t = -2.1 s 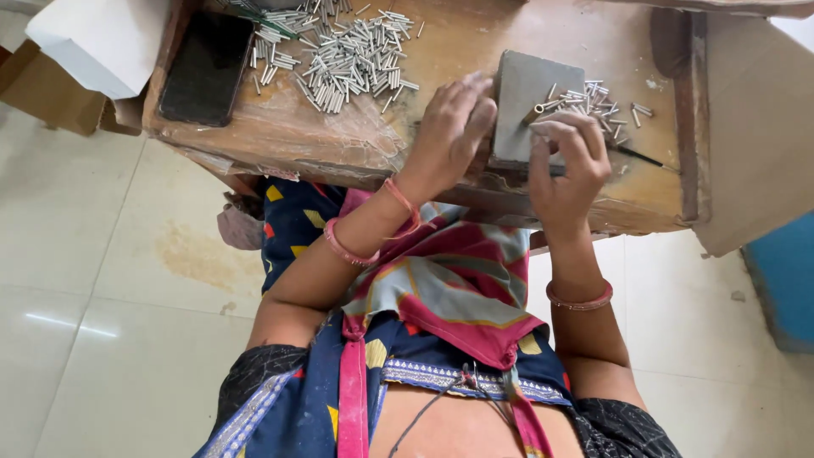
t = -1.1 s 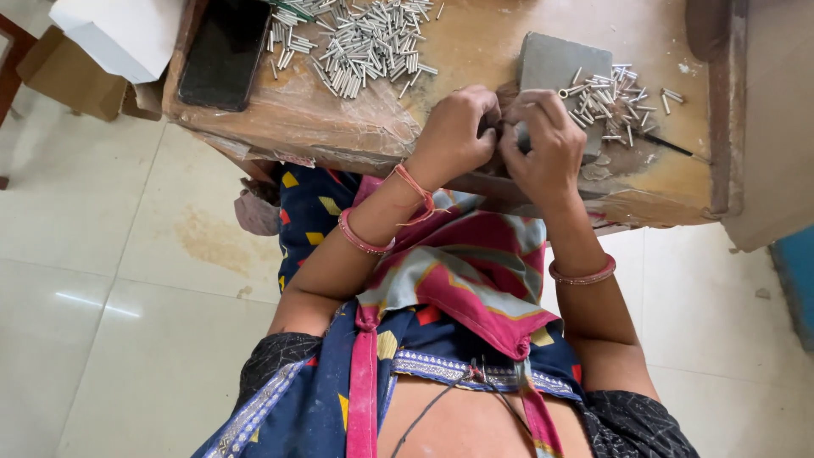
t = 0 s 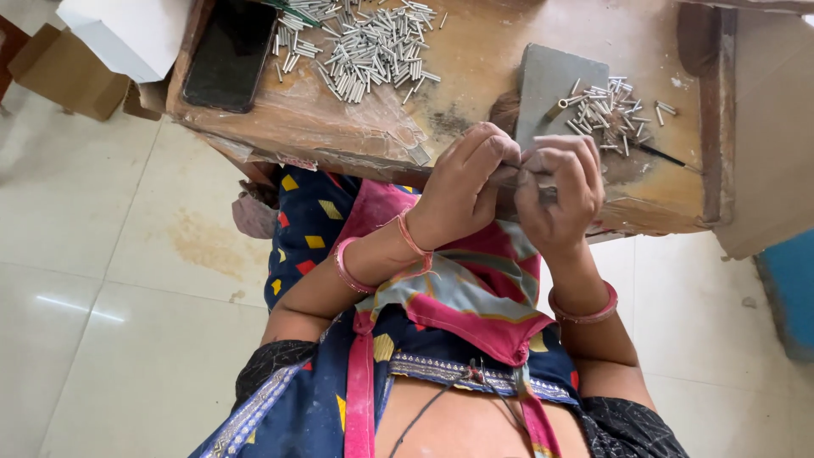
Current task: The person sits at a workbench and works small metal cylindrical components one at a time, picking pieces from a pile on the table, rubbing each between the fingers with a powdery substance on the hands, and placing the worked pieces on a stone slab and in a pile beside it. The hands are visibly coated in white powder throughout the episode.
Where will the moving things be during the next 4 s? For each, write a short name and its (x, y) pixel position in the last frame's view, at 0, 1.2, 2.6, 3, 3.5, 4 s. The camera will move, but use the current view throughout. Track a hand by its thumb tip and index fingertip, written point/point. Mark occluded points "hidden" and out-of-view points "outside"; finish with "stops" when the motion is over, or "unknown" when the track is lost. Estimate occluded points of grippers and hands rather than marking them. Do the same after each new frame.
small silver metal tube: hidden hidden (508, 165) (519, 182) (515, 177) (523, 182)
left hand: (498, 168)/(509, 154) (422, 81)/(437, 58) (500, 183)/(510, 174) (509, 186)/(502, 178) stops
right hand: (529, 166)/(534, 162) (514, 165)/(511, 161) (532, 187)/(533, 181) (540, 185)/(539, 180) (528, 181)/(531, 170) (531, 182)/(539, 166)

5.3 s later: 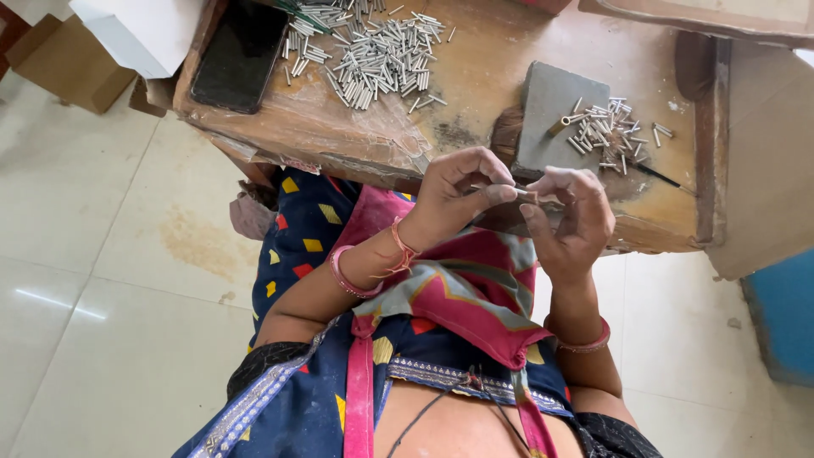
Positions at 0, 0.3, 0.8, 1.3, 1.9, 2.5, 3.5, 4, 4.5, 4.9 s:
small silver metal tube: (521, 192) (527, 197) (524, 201) (526, 214) hidden hidden hidden hidden hidden hidden
left hand: (509, 193)/(504, 186) (516, 195)/(510, 195) (518, 199)/(507, 195) (517, 211)/(503, 213) (517, 222)/(502, 216) (514, 133)/(518, 108) (489, 161)/(495, 144) (508, 169)/(517, 140) (512, 181)/(508, 177) (456, 131)/(458, 122)
right hand: (526, 196)/(553, 170) (531, 198)/(540, 194) (529, 199)/(537, 200) (533, 213)/(541, 212) (521, 224)/(532, 221) (583, 155)/(584, 152) (507, 161)/(509, 153) (539, 162)/(540, 157) (511, 192)/(523, 179) (508, 187)/(513, 182)

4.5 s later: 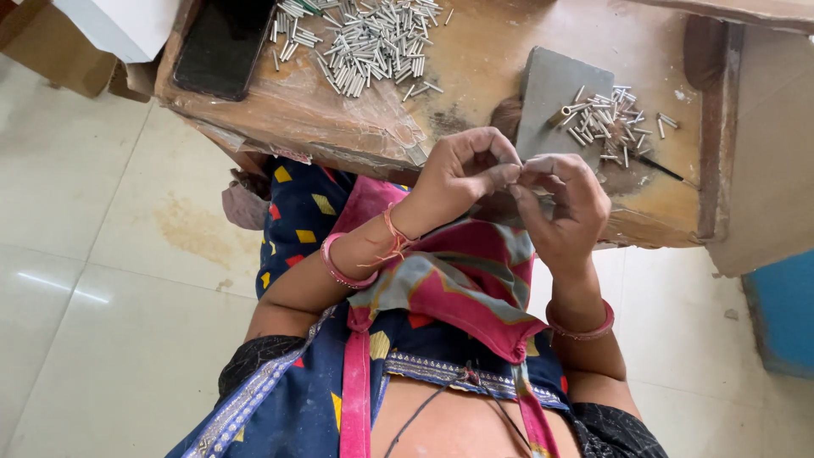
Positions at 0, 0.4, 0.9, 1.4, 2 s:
small silver metal tube: (432, 87) hidden hidden hidden (537, 193)
left hand: (516, 172)/(512, 169) (459, 120)/(461, 111) (475, 139)/(494, 127) (519, 191)/(532, 169) (526, 195)/(524, 188)
right hand: (516, 184)/(528, 171) (513, 179)/(517, 173) (519, 171)/(522, 170) (549, 176)/(543, 173) (559, 197)/(559, 193)

